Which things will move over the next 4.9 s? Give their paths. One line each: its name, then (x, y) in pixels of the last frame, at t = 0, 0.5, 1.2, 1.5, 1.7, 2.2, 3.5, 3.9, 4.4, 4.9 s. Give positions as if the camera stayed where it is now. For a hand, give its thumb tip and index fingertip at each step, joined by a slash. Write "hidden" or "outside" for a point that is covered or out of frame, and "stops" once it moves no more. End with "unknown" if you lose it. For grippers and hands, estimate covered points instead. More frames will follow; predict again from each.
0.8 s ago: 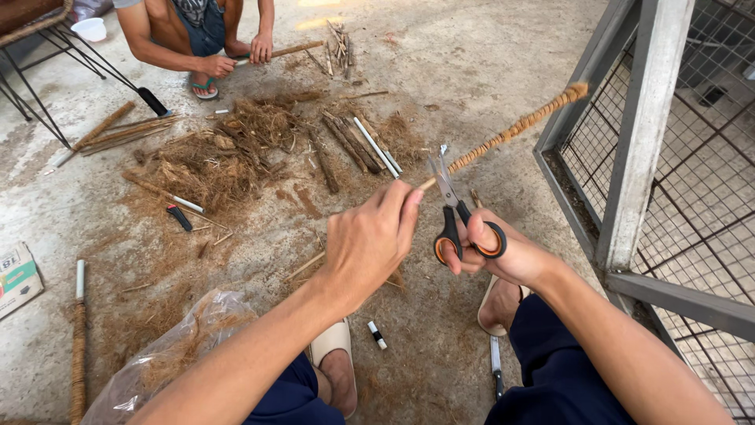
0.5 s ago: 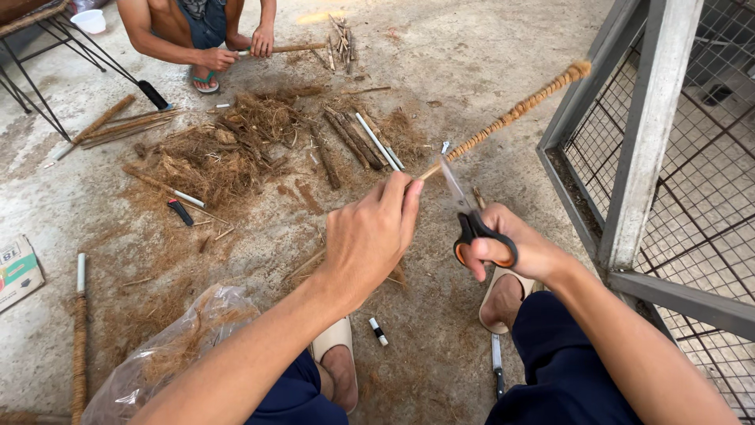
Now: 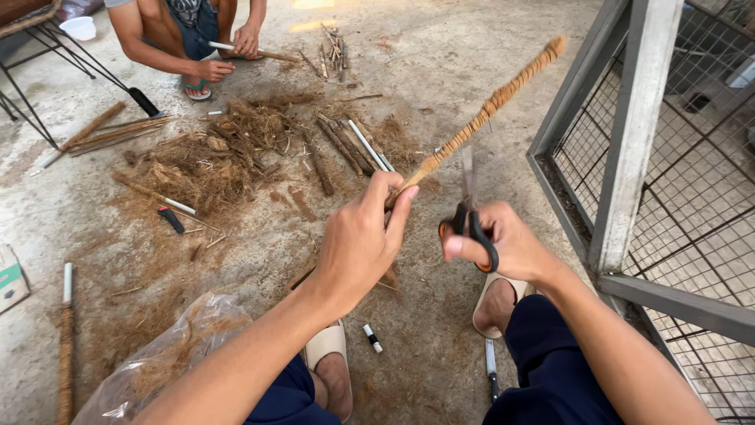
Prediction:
wooden stick wrapped in coconut fiber: (425, 170) (433, 163) (466, 173) (449, 178) (445, 175) (453, 175) (442, 227) (429, 228) (430, 235) (430, 236)
black and orange scissors: (468, 207) (449, 214) (467, 208) (448, 233) (454, 225) (450, 211) (480, 211) (503, 195) (476, 193) (468, 200)
left hand: (410, 198)/(400, 196) (414, 198)/(400, 189) (430, 211)/(417, 200) (424, 209)/(412, 198) (424, 204)/(408, 196) (424, 207)/(410, 199) (443, 208)/(440, 189) (437, 208)/(443, 200) stops
right hand: (443, 246)/(451, 255) (454, 256)/(447, 276) (481, 242)/(474, 272) (458, 277)/(454, 290) (464, 262)/(445, 283) (467, 241)/(450, 274) (446, 241)/(464, 253) (463, 216)/(482, 206) (460, 205)/(504, 197) (465, 207)/(504, 209)

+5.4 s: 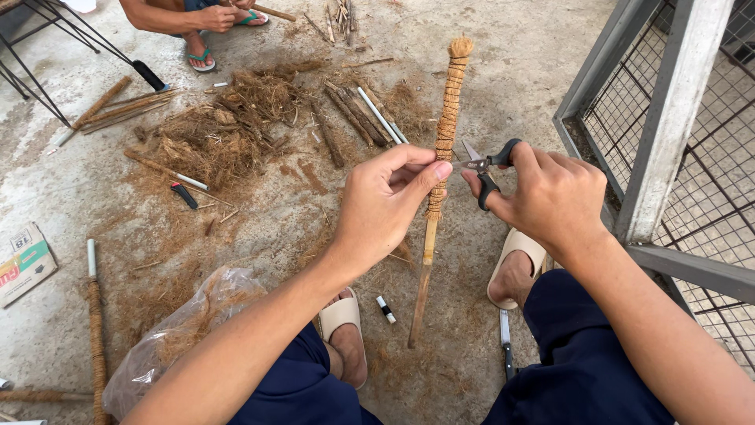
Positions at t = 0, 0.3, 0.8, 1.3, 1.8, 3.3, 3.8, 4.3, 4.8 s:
wooden stick wrapped in coconut fiber: (435, 203) (440, 208) (436, 204) (435, 205) (439, 210) (431, 217) (432, 257) (430, 230) (446, 199)
black and orange scissors: (484, 165) (480, 163) (478, 166) (481, 165) (499, 156) (562, 133) (543, 133) (554, 130) (617, 117)
left hand: (446, 172)/(446, 164) (454, 181)/(454, 173) (450, 174)/(448, 168) (448, 172)/(444, 167) (448, 172)/(451, 168) (467, 212)/(442, 191) (466, 192)/(472, 194) (455, 192)/(465, 194) (417, 210)/(421, 238)
right hand: (468, 178)/(520, 170) (468, 177)/(520, 171) (478, 176)/(517, 172) (497, 177)/(524, 178) (477, 173)/(520, 171) (502, 156)/(499, 165) (486, 161)/(484, 170) (496, 155)/(496, 159) (546, 129)/(529, 125)

